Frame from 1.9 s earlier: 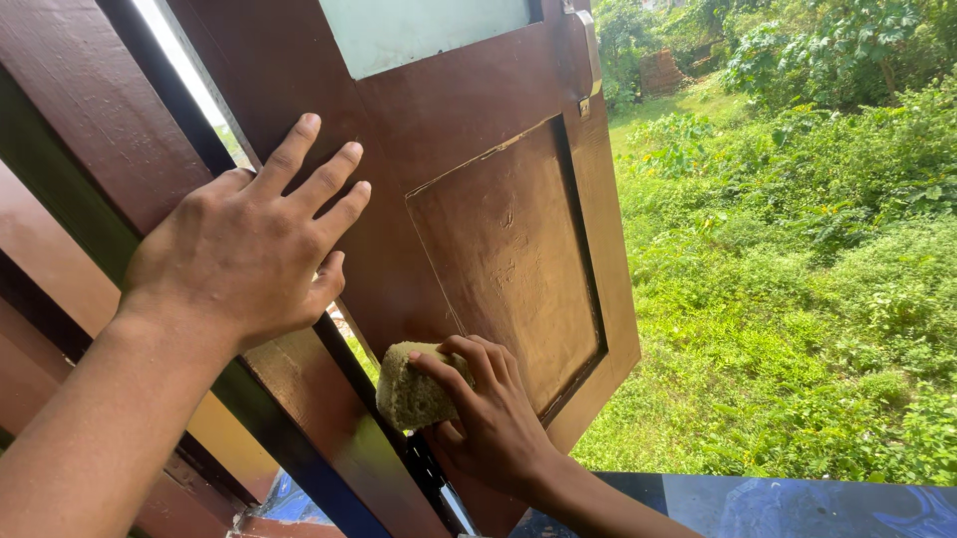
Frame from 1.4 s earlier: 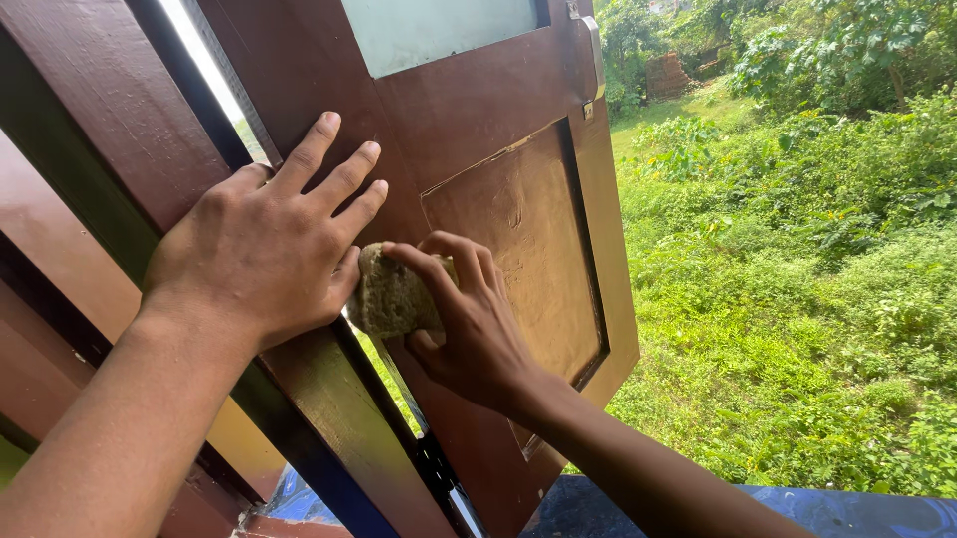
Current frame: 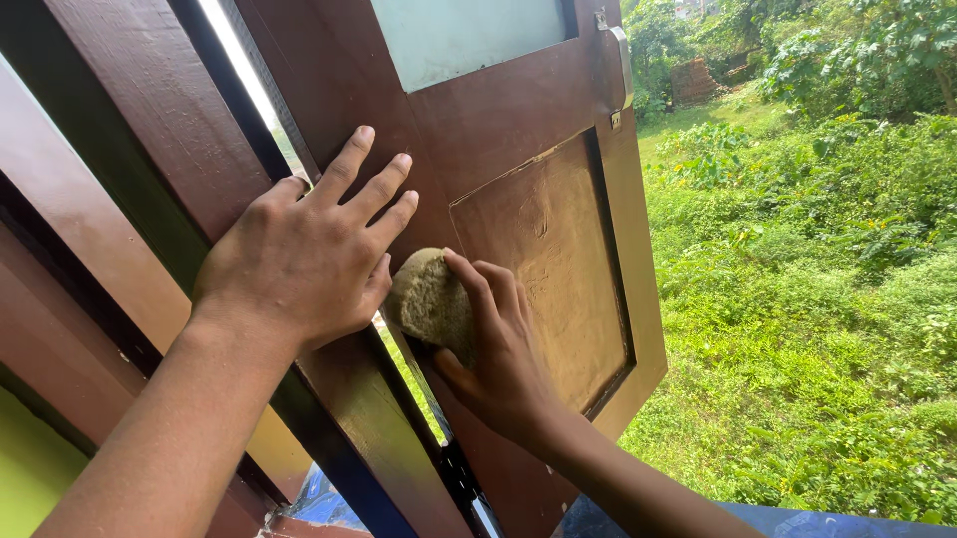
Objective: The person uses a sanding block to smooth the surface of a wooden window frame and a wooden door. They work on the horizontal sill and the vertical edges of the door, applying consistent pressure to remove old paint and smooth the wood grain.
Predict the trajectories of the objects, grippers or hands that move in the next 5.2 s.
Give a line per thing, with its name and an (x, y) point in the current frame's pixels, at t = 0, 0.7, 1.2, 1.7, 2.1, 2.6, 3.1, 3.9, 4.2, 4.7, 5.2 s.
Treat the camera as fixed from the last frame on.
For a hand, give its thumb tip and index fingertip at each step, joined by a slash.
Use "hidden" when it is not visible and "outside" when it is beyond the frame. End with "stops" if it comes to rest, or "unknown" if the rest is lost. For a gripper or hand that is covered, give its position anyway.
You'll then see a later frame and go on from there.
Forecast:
yellowish sanding sponge block: (431, 300) (441, 382) (451, 364) (470, 392) (462, 342) (484, 435) (464, 362) (459, 365) (479, 425) (494, 447) (465, 374)
left hand: (382, 250)/(408, 187) (375, 257)/(407, 190) (398, 296)/(425, 224) (411, 341)/(440, 279) (408, 334)/(437, 270) (407, 331)/(435, 270) (411, 339)/(439, 270) (407, 337)/(436, 273) (405, 333)/(434, 277) (414, 361)/(444, 303) (411, 363)/(434, 311)
right hand: (442, 351)/(451, 253) (463, 424)/(453, 335) (469, 411)/(463, 324) (485, 433)/(473, 350) (481, 384)/(464, 298) (505, 467)/(477, 398) (484, 403)/(469, 323) (483, 407)/(465, 324) (496, 466)/(483, 390) (510, 479)/(488, 407) (487, 418)/(474, 336)

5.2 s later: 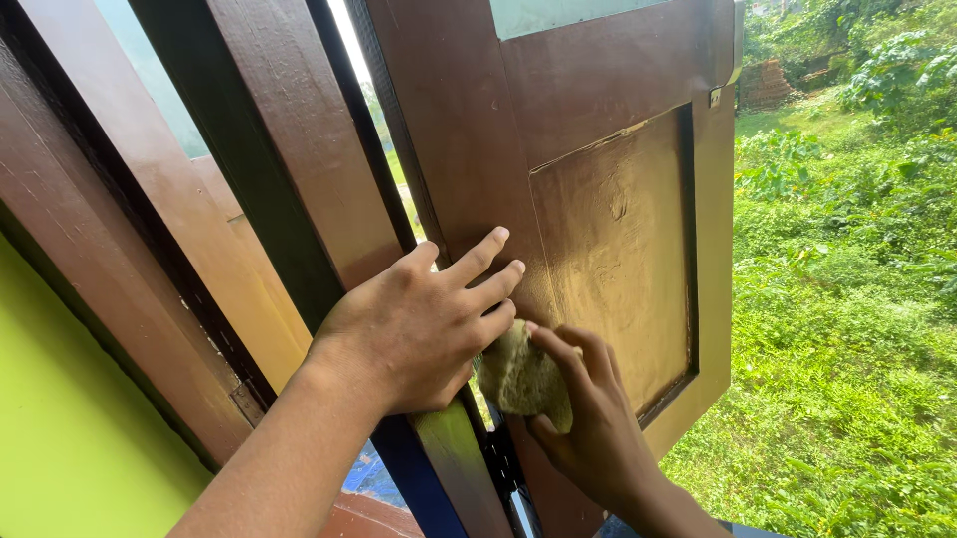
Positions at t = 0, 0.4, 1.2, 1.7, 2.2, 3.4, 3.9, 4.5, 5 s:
yellowish sanding sponge block: (520, 371) (543, 476) (531, 404) (542, 454) (525, 400) (542, 468) (526, 374) (551, 496) (526, 425)
right hand: (538, 421)/(536, 332) (561, 519)/(546, 434) (543, 447)/(543, 364) (558, 490)/(548, 408) (539, 442)/(540, 361) (562, 508)/(554, 429) (539, 422)/(551, 336) (572, 536)/(555, 454) (544, 465)/(541, 389)

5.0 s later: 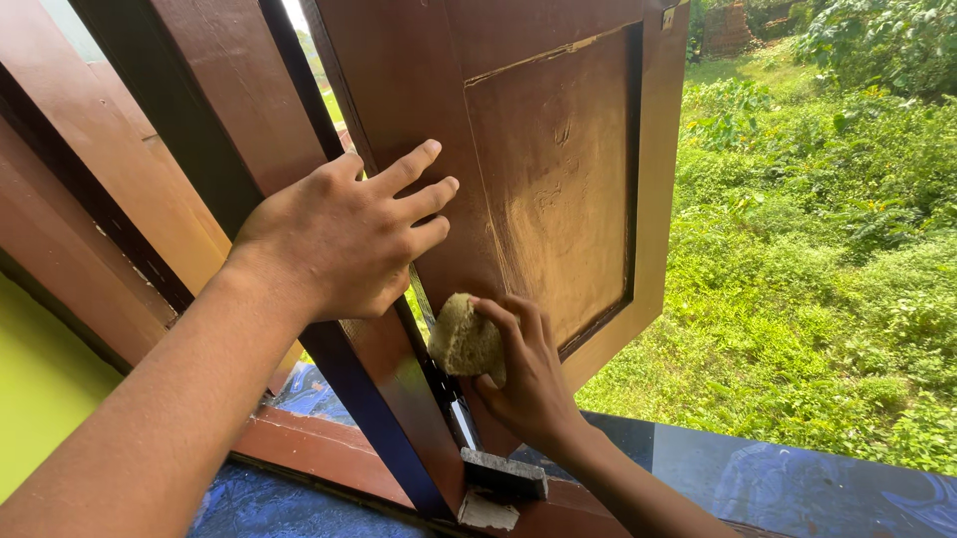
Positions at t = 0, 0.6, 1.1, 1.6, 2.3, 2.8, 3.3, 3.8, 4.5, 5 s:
yellowish sanding sponge block: (465, 336) (473, 338) (473, 378) (463, 324) (471, 376) (450, 318) (469, 374) (444, 298) (461, 362) (456, 325)
right hand: (482, 374)/(479, 300) (488, 375)/(488, 299) (495, 413)/(484, 344) (479, 361)/(472, 285) (487, 410)/(481, 340) (468, 357)/(464, 280) (489, 404)/(474, 342) (459, 340)/(453, 259) (481, 397)/(471, 324) (475, 362)/(463, 286)

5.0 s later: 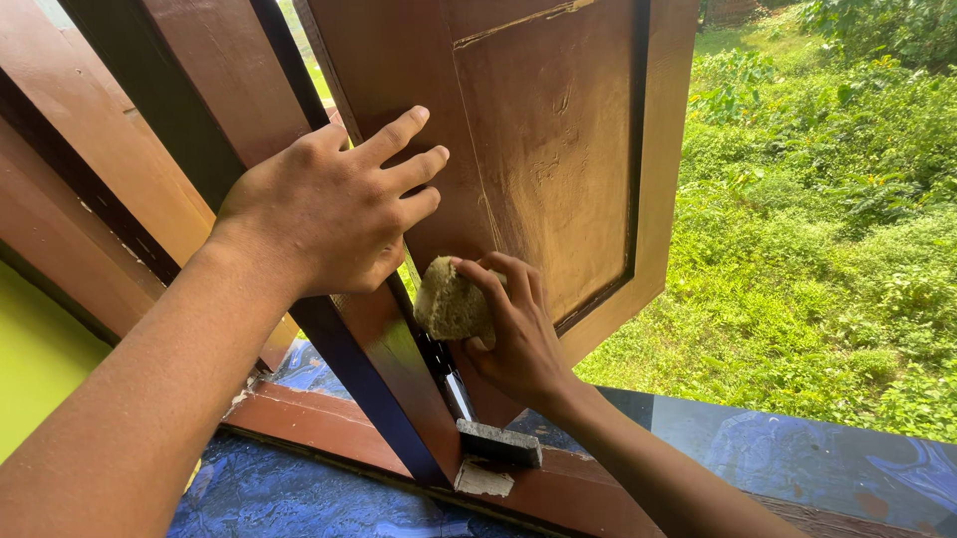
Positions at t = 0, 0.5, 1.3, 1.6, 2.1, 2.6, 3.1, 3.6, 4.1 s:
yellowish sanding sponge block: (455, 302) (493, 362) (526, 348) (528, 358) (563, 330) (568, 335) (592, 308) (582, 316) (589, 308)
left hand: (401, 236)/(419, 188) (403, 232)/(407, 185) (414, 271)/(435, 206) (414, 272)/(452, 211) (471, 342)/(526, 300) (518, 375)/(521, 341) (532, 370)/(528, 336) stops
right hand: (474, 340)/(461, 262) (504, 393)/(509, 326) (520, 379)/(553, 321) (522, 387)/(553, 331) (569, 357)/(576, 300) (568, 362)/(583, 306) (593, 330)/(605, 281) (574, 338)/(595, 287) (588, 334)/(599, 278)

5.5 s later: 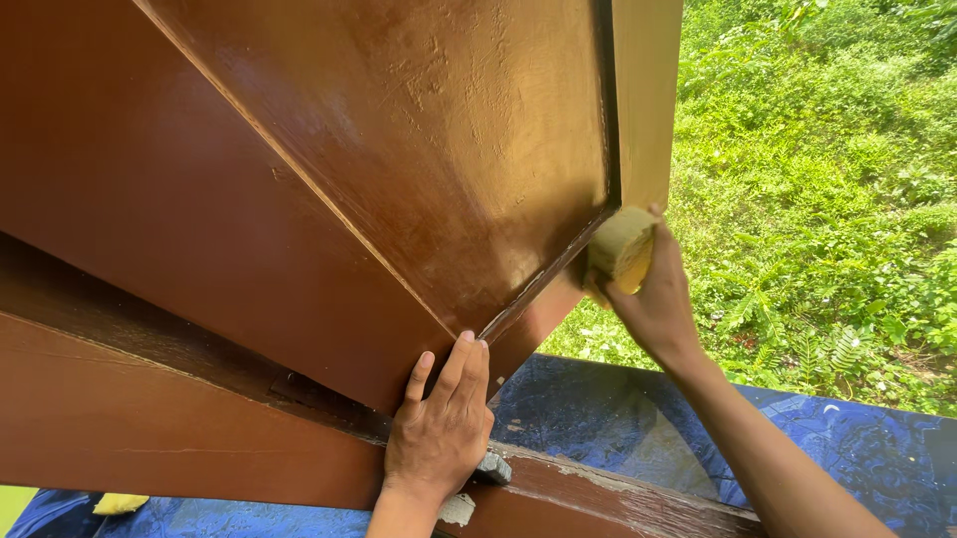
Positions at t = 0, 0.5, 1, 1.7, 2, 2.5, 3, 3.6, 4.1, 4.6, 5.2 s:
yellowish sanding sponge block: (622, 250) (514, 328) (539, 296) (515, 338) (549, 302) (625, 251) (540, 301) (606, 261) (514, 332) (610, 255) (519, 331)
right hand: (593, 275)/(654, 206) (527, 369)/(524, 276) (549, 331)/(556, 249) (513, 382)/(527, 295) (540, 337)/(561, 258) (597, 269)/(653, 206) (536, 338)/(561, 250) (580, 281)/(635, 229) (519, 375)/(533, 284) (582, 284)/(642, 215) (518, 372)/(536, 280)

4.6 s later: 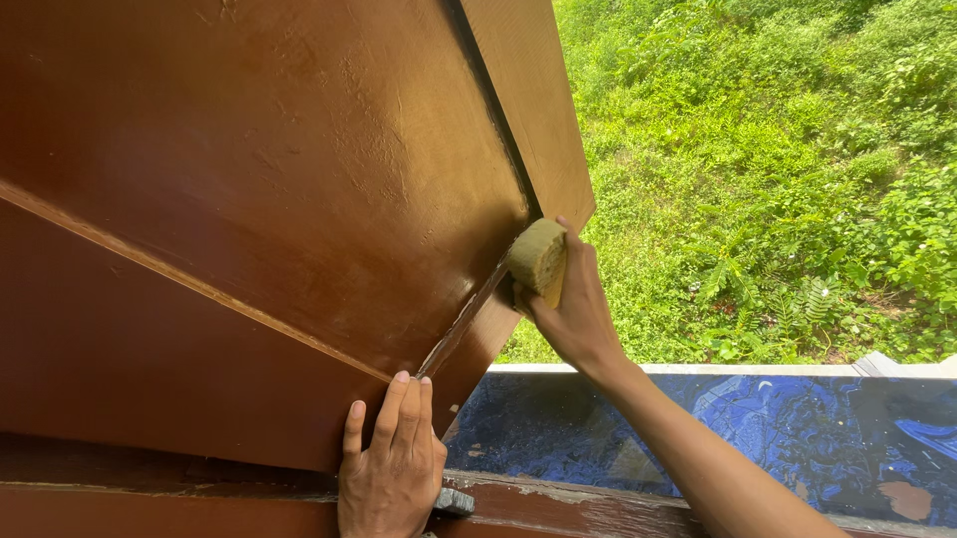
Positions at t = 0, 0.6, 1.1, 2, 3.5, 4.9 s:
yellowish sanding sponge block: (538, 260) (457, 352) (530, 271) (531, 293) (564, 253) (583, 241)
left hand: (438, 430)/(423, 382) (435, 431)/(420, 388) (436, 431)/(422, 382) (516, 397)/(487, 345) (511, 411)/(498, 391) (507, 417)/(494, 397)
right hand: (517, 292)/(560, 217) (464, 392)/(464, 299) (510, 297)/(547, 235) (507, 306)/(546, 255) (545, 249)/(578, 225) (565, 234)/(617, 199)

